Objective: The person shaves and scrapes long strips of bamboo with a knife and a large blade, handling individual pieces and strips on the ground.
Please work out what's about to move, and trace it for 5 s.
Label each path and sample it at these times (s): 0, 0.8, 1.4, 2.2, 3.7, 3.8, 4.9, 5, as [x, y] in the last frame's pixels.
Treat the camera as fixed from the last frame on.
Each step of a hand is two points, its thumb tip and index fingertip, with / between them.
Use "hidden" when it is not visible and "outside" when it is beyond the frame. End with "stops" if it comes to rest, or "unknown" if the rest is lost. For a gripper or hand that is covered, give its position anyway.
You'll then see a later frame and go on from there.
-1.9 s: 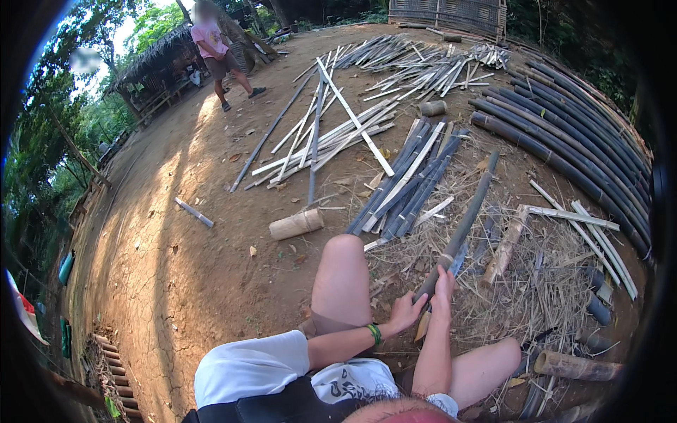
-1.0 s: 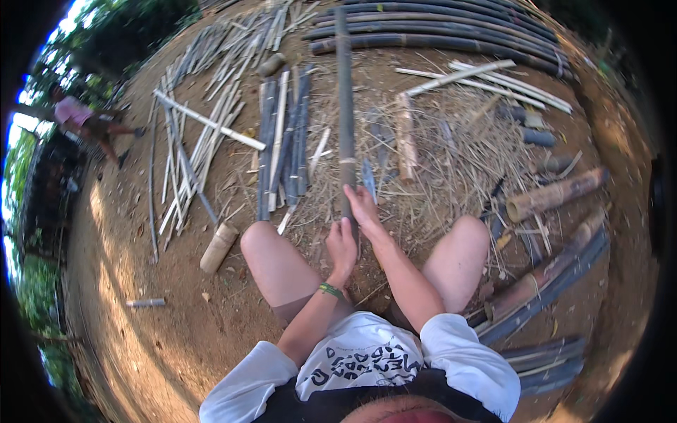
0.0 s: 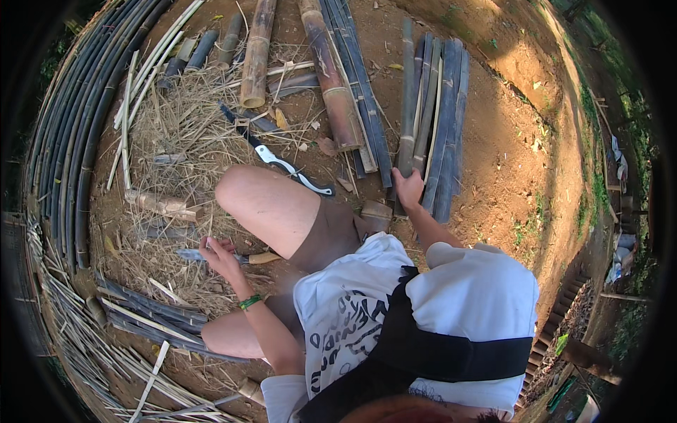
dark green split bamboo length: [407, 106] [429, 130] [428, 131] [434, 114] [149, 368] [155, 368] [167, 346] [168, 345]
left hand: [209, 238]/[207, 236] [240, 242]/[239, 244] [242, 242]/[241, 244] [241, 240]/[238, 240] [210, 362]/[212, 373] [216, 360]/[218, 370] [209, 348]/[211, 343] [209, 348]/[211, 347]
right hand: [394, 168]/[408, 169] [414, 184]/[428, 185] [415, 185]/[431, 182] [418, 176]/[426, 179] [247, 285]/[236, 274] [256, 288]/[244, 277] unknown

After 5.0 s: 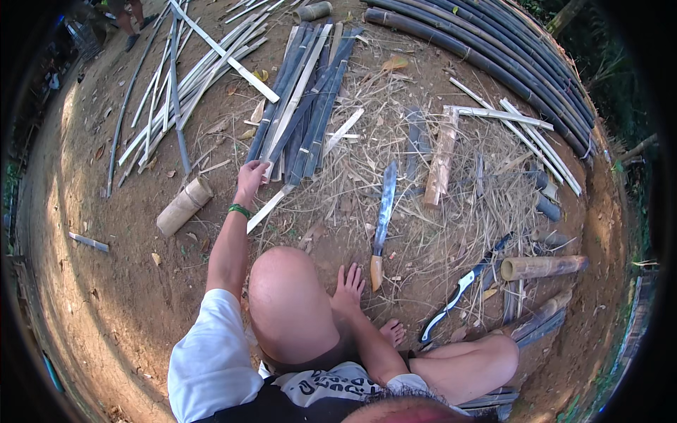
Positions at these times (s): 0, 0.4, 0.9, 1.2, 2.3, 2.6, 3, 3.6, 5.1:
flat bamboo strip with dark back: [504, 115] [504, 115] [504, 115] [504, 115] [504, 115] [504, 115] [504, 115] [504, 115] [493, 92]
left hand: [267, 163]/[265, 164] [272, 178]/[252, 158] [309, 257]/[304, 232] unknown

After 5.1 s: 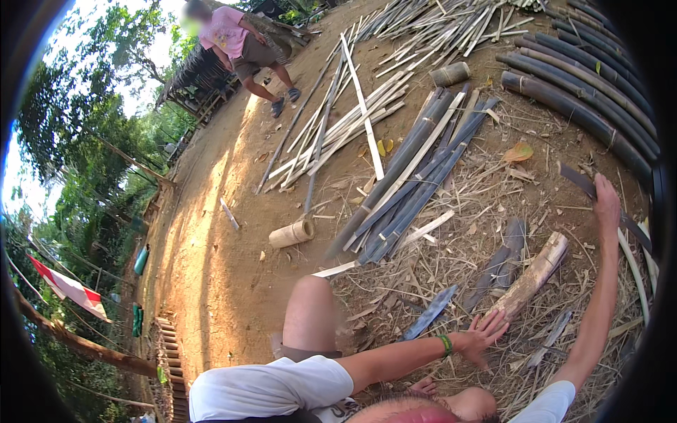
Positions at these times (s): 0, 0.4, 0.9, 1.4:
flat bamboo strip with dark back: [619, 215] [477, 161] [315, 217] [254, 204]
left hand: [478, 369]/[507, 322] [472, 294]/[477, 277] [161, 253]/[165, 193] [163, 198]/[166, 174]
right hand: [599, 192]/[599, 178] [394, 177]/[422, 159] [240, 239]/[260, 227] [374, 357]/[396, 363]

